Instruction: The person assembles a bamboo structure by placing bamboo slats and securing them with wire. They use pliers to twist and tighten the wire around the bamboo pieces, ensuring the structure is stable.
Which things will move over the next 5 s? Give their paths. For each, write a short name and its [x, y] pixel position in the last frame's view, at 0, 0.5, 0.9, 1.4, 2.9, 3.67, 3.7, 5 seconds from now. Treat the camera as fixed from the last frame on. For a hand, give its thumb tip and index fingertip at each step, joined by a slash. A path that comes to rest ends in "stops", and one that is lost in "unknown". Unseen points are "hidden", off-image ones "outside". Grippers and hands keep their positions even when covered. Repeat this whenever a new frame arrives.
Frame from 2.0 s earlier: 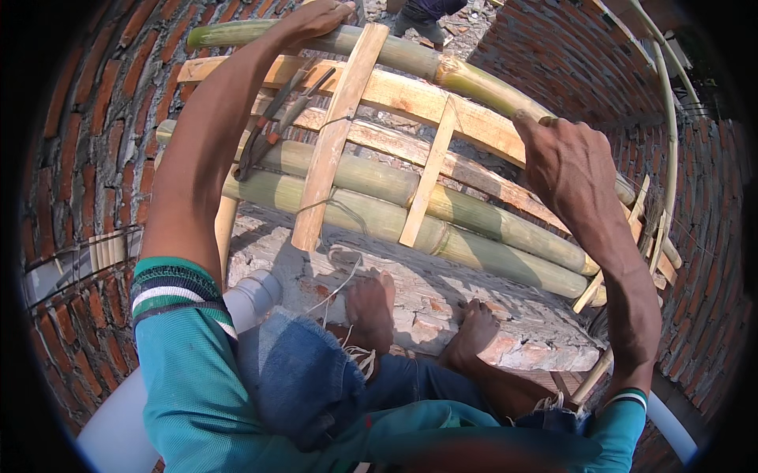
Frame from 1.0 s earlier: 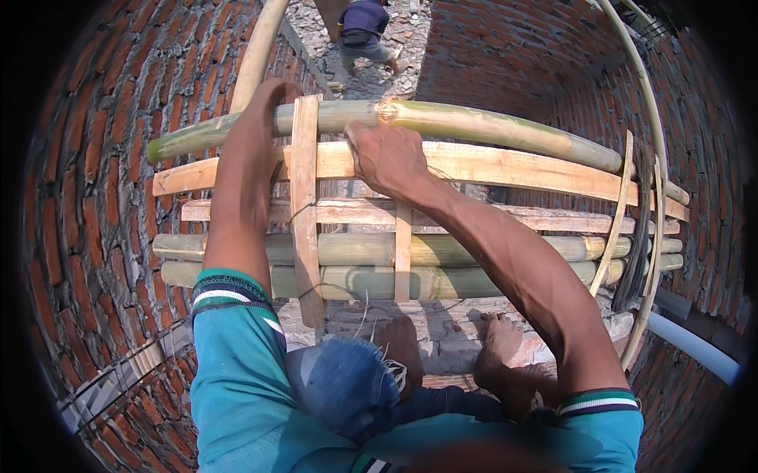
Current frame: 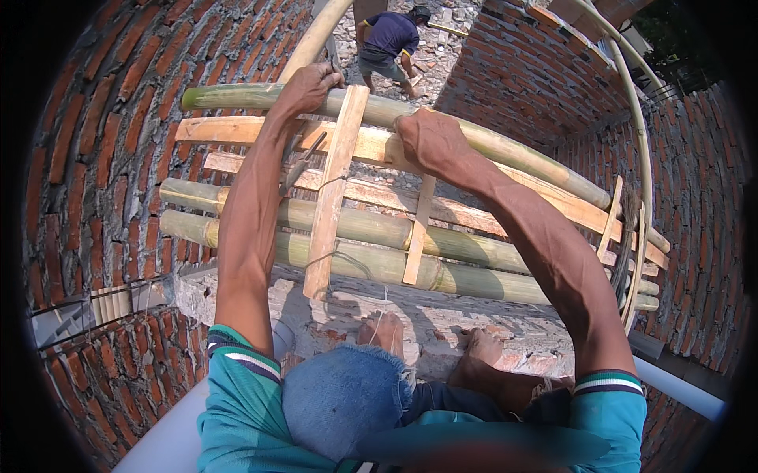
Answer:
metal pliers with orange-banded handles: [297, 168] [297, 168] [297, 168] [297, 168] [293, 162] [411, 143] [424, 140] [406, 90]
left hand: [339, 75]/[336, 84] [365, 101]/[361, 95] [361, 107]/[367, 90] [373, 116]/[366, 102] [318, 165]/[290, 146] [404, 152]/[395, 142] [396, 154]/[397, 155] [399, 101]/[405, 93]
right hand: [405, 135]/[411, 137] [398, 112]/[408, 112] [378, 101]/[387, 100] [383, 70]/[374, 63] [391, 94]/[383, 67] [455, 168]/[466, 175] [465, 178]/[474, 189] [459, 81]/[423, 71]

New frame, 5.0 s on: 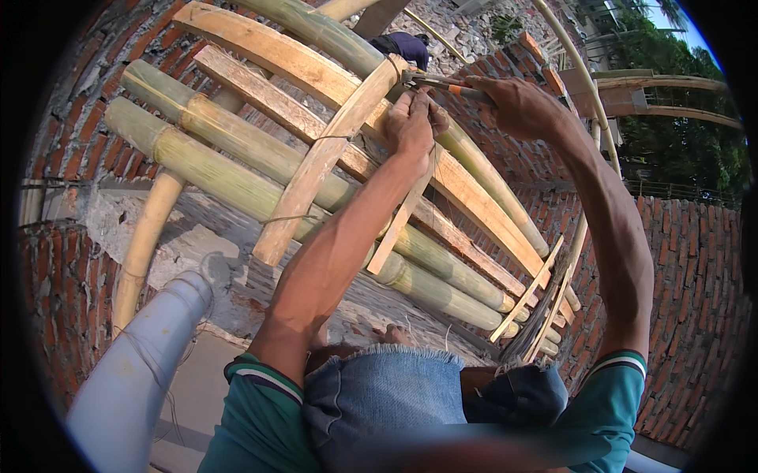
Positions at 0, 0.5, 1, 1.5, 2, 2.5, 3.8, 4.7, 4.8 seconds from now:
metal pliers with orange-banded handles: [454, 89] [454, 85] [457, 94] [459, 100] [447, 113] [456, 84] [455, 63] [459, 70] [461, 77]
left hand: [425, 92]/[432, 88] [425, 92]/[435, 91] [422, 68]/[444, 76] [430, 59]/[447, 77] [431, 68]/[449, 81] [421, 53]/[446, 69] [427, 45]/[453, 50] [430, 56]/[453, 60] [433, 50]/[454, 62]
right hand: [491, 105]/[464, 79] [496, 95]/[492, 87] [489, 123]/[496, 98] [479, 117]/[488, 97] [471, 134]/[481, 138] [500, 110]/[491, 77] [493, 68]/[488, 53] [489, 73]/[476, 56] [491, 89]/[479, 67]

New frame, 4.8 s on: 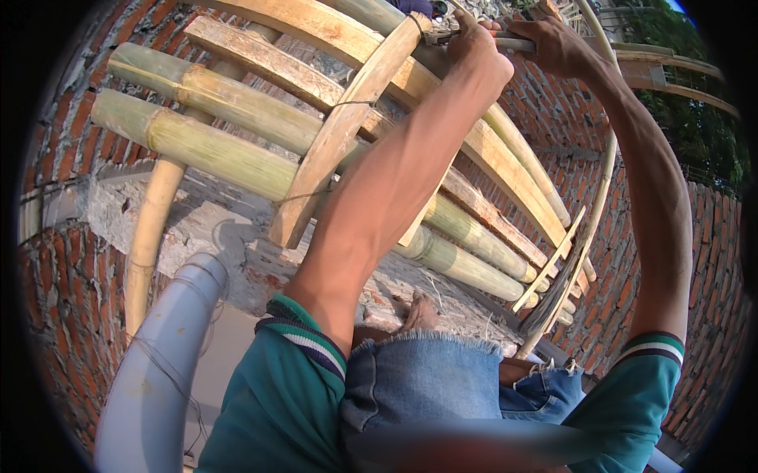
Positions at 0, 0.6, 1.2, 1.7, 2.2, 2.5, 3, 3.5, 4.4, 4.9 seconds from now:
metal pliers with orange-banded handles: [491, 38] [491, 39] [488, 61] [487, 61] [492, 69] [489, 47] [493, 63] [505, 73] [503, 200] [395, 158]
left hand: [457, 8]/[480, 22] [445, 9]/[472, 21] [456, 19]/[479, 35] [457, 16]/[481, 36] [441, 13]/[471, 32] [451, 10]/[472, 28] [447, 11]/[471, 24] [482, 38]/[496, 51] [248, 297]/[260, 303] [252, 337]/[238, 326]
right hand: [521, 52]/[507, 28] [542, 66]/[534, 37] [538, 89]/[525, 63] [530, 88]/[520, 74] [507, 96]/[525, 111] [530, 68]/[529, 39] [512, 92]/[521, 77] [516, 113]/[519, 77] [505, 236]/[489, 201] [445, 171]/[405, 137]

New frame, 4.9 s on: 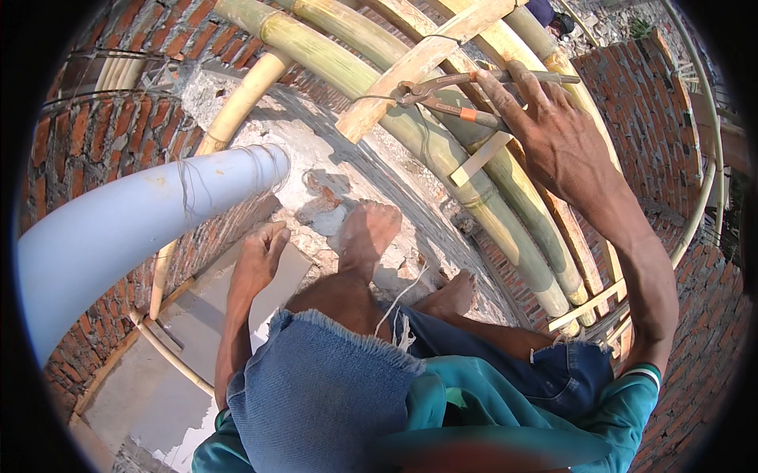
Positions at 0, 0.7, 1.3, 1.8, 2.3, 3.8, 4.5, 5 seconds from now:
metal pliers with orange-banded handles: [471, 97] [472, 108] [471, 139] [471, 126] [477, 119] [476, 126] [500, 98] [500, 102]
thin metal tie wire: [392, 98] [391, 97] [399, 101] [389, 92] [393, 93] [387, 92] [409, 99] [405, 93]
left hand: [285, 236]/[278, 225] [342, 108]/[359, 109] [411, 141]/[426, 145] [437, 82]/[472, 101] [426, 68]/[467, 90] [441, 69]/[461, 105] [358, 88]/[339, 96] [394, 82]/[387, 104]
right hand: [519, 128]/[482, 76] [520, 119]/[504, 76] [478, 159]/[504, 186] [507, 194]/[521, 112] [522, 172]/[552, 183] [516, 165]/[523, 103] [549, 97]/[530, 68] [565, 117]/[532, 73]

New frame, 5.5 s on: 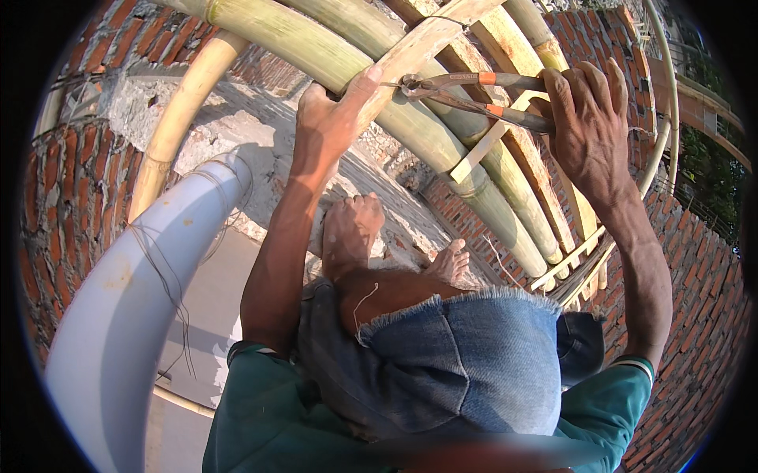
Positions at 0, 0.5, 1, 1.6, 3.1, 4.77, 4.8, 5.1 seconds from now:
metal pliers with orange-banded handles: [489, 95] [487, 77] [487, 73] [415, 164] [484, 139] [481, 155] [491, 162] [503, 159]
left hand: [378, 72]/[356, 91] [375, 77]/[355, 96] [376, 75]/[359, 91] [353, 69]/[349, 88] [504, 154]/[515, 131] [494, 172]/[503, 161] [497, 180]/[507, 167] [304, 83]/[273, 85]
right hand: [546, 108]/[552, 78] [538, 71]/[532, 41] [532, 70]/[530, 50] [415, 201]/[413, 229] [517, 177]/[524, 181] [520, 203]/[535, 180] [519, 203]/[535, 190] [522, 216]/[524, 195]

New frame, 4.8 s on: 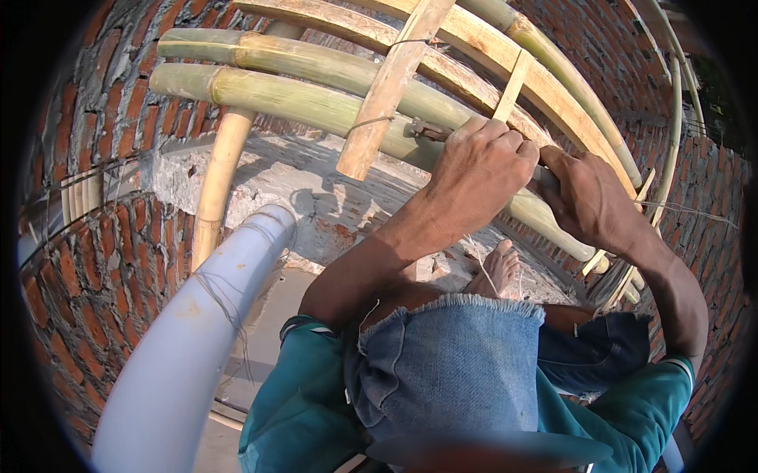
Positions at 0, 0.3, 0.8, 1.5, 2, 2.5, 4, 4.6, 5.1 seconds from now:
metal pliers with orange-banded handles: [495, 154] [510, 147] [513, 118] [553, 155] [543, 152] [543, 149] [591, 167] stops
left hand: [508, 169]/[514, 154] [309, 132]/[289, 137] [347, 119]/[341, 134] outside outside outside [436, 7]/outside [498, 76]/[507, 32] [579, 166]/[569, 147]
right hand: [529, 186]/[544, 168] [541, 198]/[541, 177] [548, 171]/[548, 144] [550, 201]/[577, 166] [543, 203]/[567, 166] [538, 197]/[559, 162] [569, 206]/[585, 212] [578, 205]/[579, 207] [573, 218]/[570, 216]

